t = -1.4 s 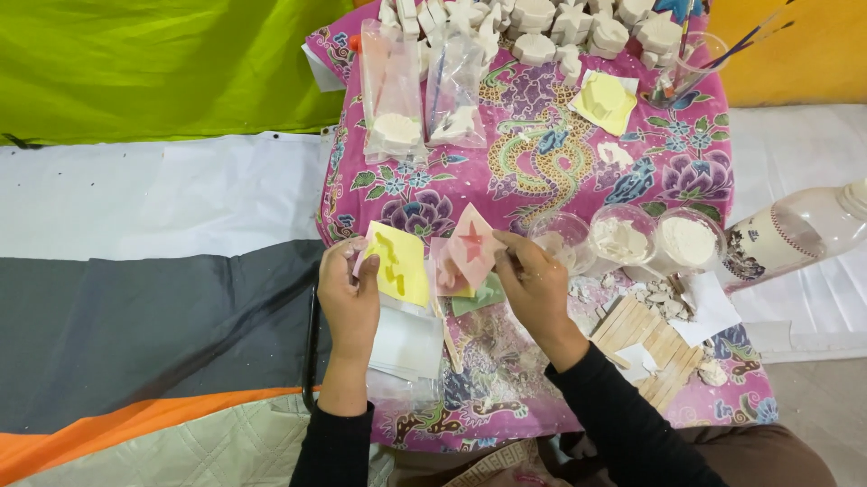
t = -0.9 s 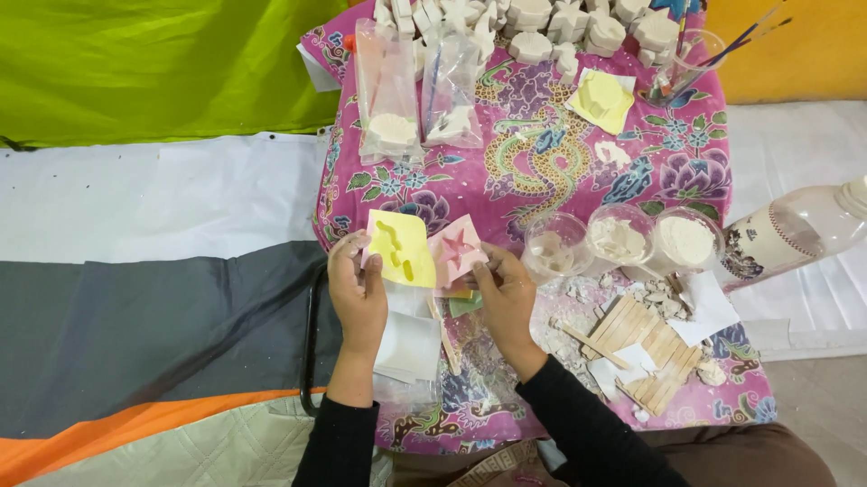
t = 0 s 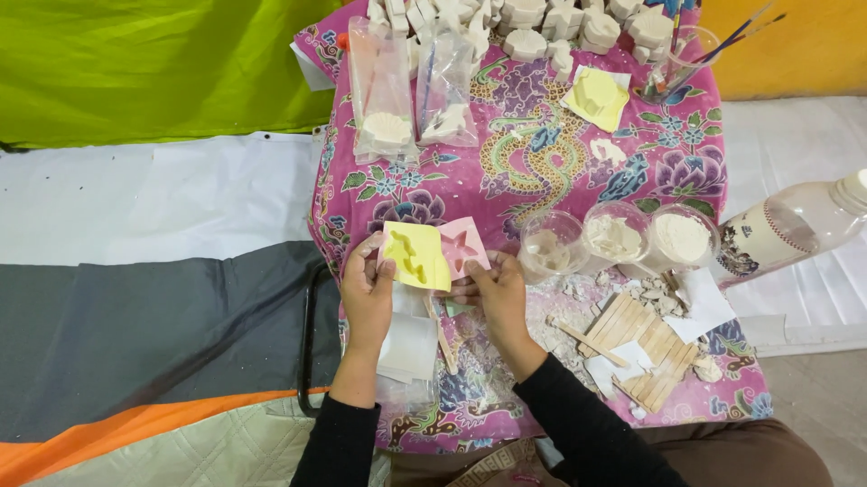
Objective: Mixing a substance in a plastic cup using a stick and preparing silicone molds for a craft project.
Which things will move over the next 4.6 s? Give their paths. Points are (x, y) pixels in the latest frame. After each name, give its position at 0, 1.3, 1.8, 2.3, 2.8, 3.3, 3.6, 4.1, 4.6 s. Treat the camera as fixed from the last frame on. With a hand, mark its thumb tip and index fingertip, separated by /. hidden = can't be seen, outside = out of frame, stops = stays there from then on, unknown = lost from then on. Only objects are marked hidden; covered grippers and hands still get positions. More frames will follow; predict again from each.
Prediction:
pink silicone star mold: (461, 249) (515, 313) (525, 318) (524, 318) (518, 322) (518, 321) (497, 299) (429, 247) (431, 248)
left hand: (388, 261)/(377, 240) (391, 256)/(382, 238) (422, 280)/(406, 258) (431, 285)/(409, 259) (485, 302)/(474, 282) (455, 281)/(442, 290) (411, 269)/(388, 259) (412, 248)/(406, 251) (409, 256)/(399, 250)
right hand: (470, 262)/(481, 255) (541, 320)/(537, 327) (544, 317)/(550, 304) (549, 328)/(556, 301) (531, 330)/(547, 302) (543, 329)/(554, 295) (523, 313)/(537, 290) (451, 251)/(461, 222) (465, 303)/(483, 276)

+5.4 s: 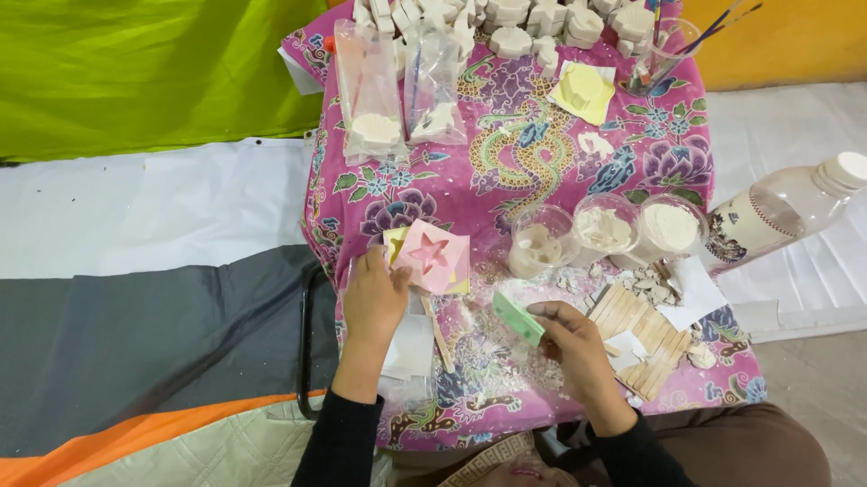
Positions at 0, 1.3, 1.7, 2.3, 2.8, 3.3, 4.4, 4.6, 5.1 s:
pink silicone star mold: (429, 254) (430, 241) (430, 241) (430, 241) (430, 241) (430, 241) (430, 241) (430, 241) (449, 240)
green silicone mold: (516, 318) (524, 295) stops
clear plastic cup of runny beige mixture: (540, 242) (540, 242) (545, 237) (521, 266) (519, 272) (515, 269) (488, 270) (451, 269) (352, 261)
clear plastic spoon: hidden hidden hidden hidden hidden hidden (516, 293) (479, 297) hidden
left hand: (406, 270)/(383, 253) (543, 284)/(506, 222) (569, 272)/(532, 202) (557, 313)/(531, 259) (555, 314)/(522, 260) (547, 311)/(509, 253) (524, 300)/(458, 241) (504, 290)/(408, 236) (420, 285)/(311, 230)
right hand: (540, 322)/(529, 315) (578, 236)/(590, 218) (563, 242)/(574, 231) (548, 287)/(548, 282) (550, 296)/(552, 289) (547, 312)/(565, 272) (543, 285)/(539, 280) (501, 294)/(497, 290) (457, 276)/(458, 263)

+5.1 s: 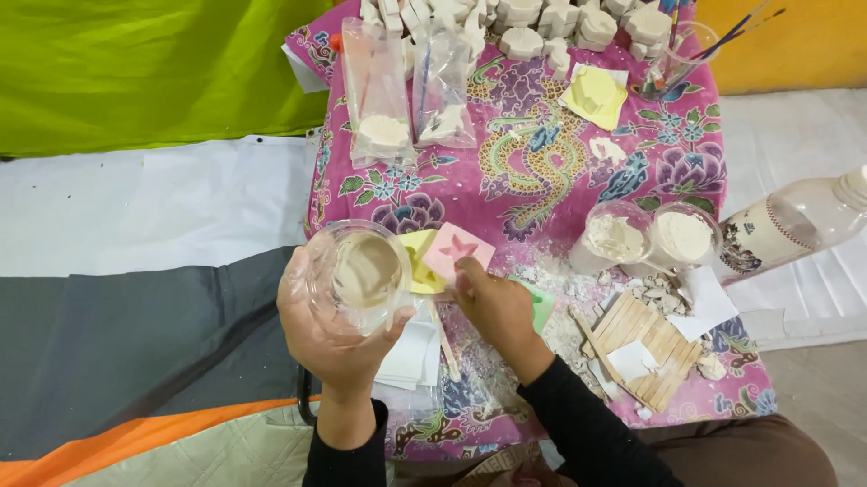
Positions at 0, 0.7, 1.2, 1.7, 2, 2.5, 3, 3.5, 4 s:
yellow silicone mold with an elongated cavity: (421, 261) (439, 260) (489, 298) (515, 371) (515, 371) (515, 371) (501, 364) (540, 316) (535, 292)
pink silicone star mold: (458, 253) (485, 244) stops
green silicone mold: (536, 306) (536, 306) (528, 308) (522, 310) (529, 301) (428, 255) (442, 252) stops
clear plastic cup of runny beige mixture: (358, 276) (385, 272) (373, 277) (396, 279) (383, 277) (361, 285) (389, 280) (444, 243) (447, 251)
left hand: (430, 304)/(315, 244) (445, 295)/(336, 242) (440, 307)/(322, 250) (443, 315)/(347, 259) (432, 318)/(331, 257) (413, 325)/(307, 269) (436, 317)/(343, 261) (499, 274)/(403, 216) (494, 283)/(413, 225)
right hand: (463, 286)/(464, 273) (443, 292)/(442, 285) (511, 298)/(508, 310) (545, 310)/(565, 293) (547, 295)/(555, 267) (438, 263)/(437, 270) (487, 347)/(492, 308) (546, 312)/(528, 315) (572, 279)/(521, 308)

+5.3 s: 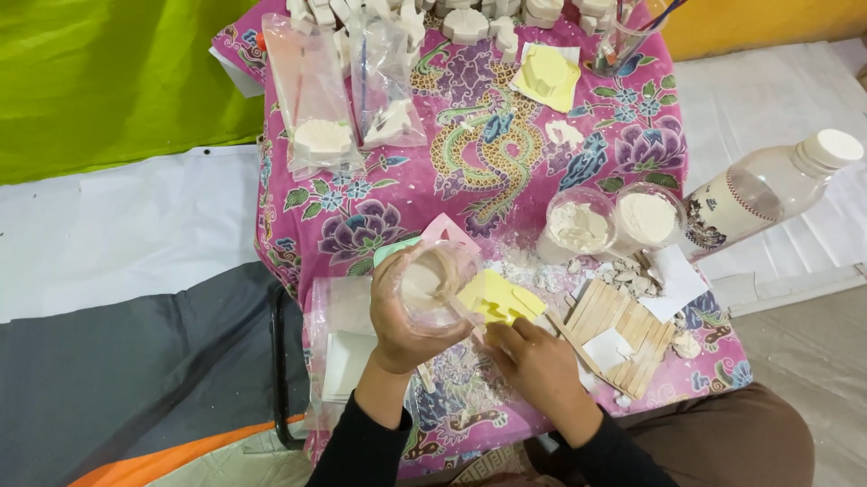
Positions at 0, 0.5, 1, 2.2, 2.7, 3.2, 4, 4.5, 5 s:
yellow silicone mold with an elongated cavity: (501, 299) (493, 289) (498, 288) (500, 319) stops
clear plastic cup of runny beige mixture: (433, 285) (435, 286) (443, 287) (462, 305) (456, 297) (471, 308) (467, 297) (482, 300) (457, 290)
clear plastic spoon: hidden hidden hidden hidden (495, 303) (500, 304) (508, 307) (512, 302) (513, 282)
left hand: (476, 317)/(404, 261) (476, 321)/(406, 263) (482, 316)/(415, 264) (509, 347)/(460, 283) (512, 316)/(483, 292) (514, 346)/(464, 280) (528, 340)/(500, 298) (517, 331)/(464, 269) (495, 321)/(426, 258)
right hand: (489, 344)/(492, 335) (494, 322)/(497, 310) (495, 333)/(502, 301) (491, 327)/(468, 324) (515, 315)/(499, 302) (495, 336)/(476, 332) (529, 315)/(517, 305) (554, 306)/(538, 299) (593, 292)/(579, 283)

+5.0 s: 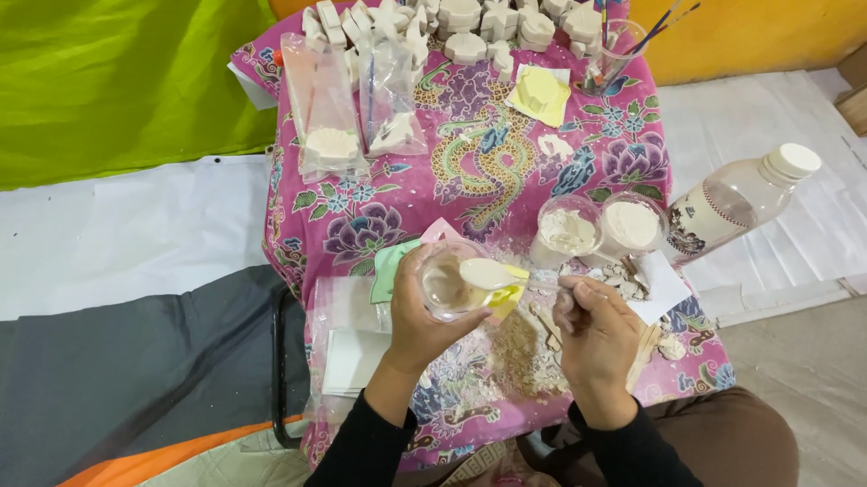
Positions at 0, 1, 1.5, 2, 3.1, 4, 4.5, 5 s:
clear plastic cup of runny beige mixture: (454, 281) (424, 276) (432, 282) (453, 297) (424, 273) (425, 273) (442, 278) (452, 282)
clear plastic spoon: (507, 277) (505, 306) (519, 286) (491, 306) (533, 290) (505, 303) (539, 277) (495, 309)
left hand: (489, 310)/(426, 251) (462, 302)/(388, 243) (469, 312)/(401, 252) (509, 325)/(470, 282) (464, 295)/(392, 251) (463, 297)/(394, 251) (476, 306)/(415, 256) (509, 315)/(486, 287)
right hand: (580, 286)/(567, 277) (545, 328)/(530, 319) (582, 301)/(568, 290) (512, 322)/(505, 313) (605, 306)/(591, 298) (545, 324)/(534, 319) (613, 307)/(599, 297) (515, 310)/(503, 300)

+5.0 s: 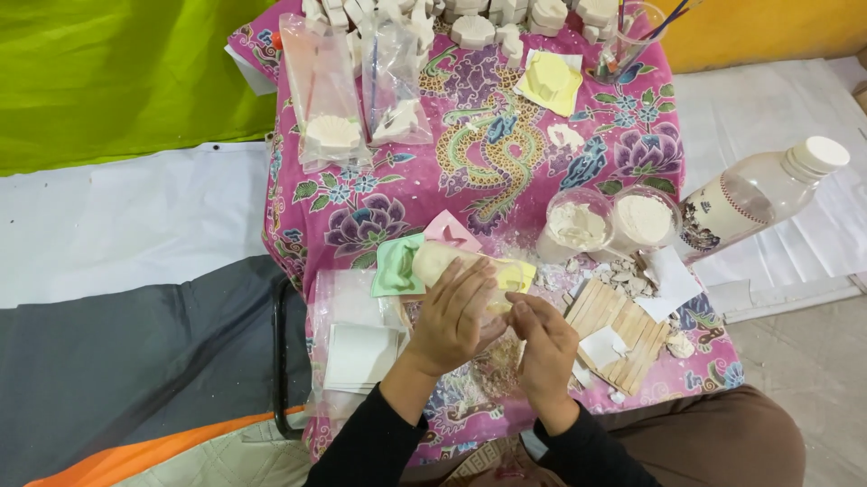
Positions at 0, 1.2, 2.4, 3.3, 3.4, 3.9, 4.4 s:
clear plastic cup of runny beige mixture: (458, 277) (430, 264) (469, 280) (469, 276) (454, 270) (426, 263) (426, 263)
clear plastic spoon: (501, 306) (520, 296) (505, 284) (510, 279) (530, 276) (521, 294) (513, 295)
left hand: (516, 312)/(493, 284) (469, 288)/(396, 238) (504, 310)/(450, 258) (504, 304)/(443, 254) (494, 299)/(428, 245) (468, 285)/(391, 241) (470, 287)/(393, 243)
right hand: (522, 307)/(510, 296) (583, 312)/(573, 313) (580, 315)/(572, 307) (582, 297)/(567, 288) (604, 296)/(594, 286) (579, 311)/(569, 303) (561, 321)/(549, 312)

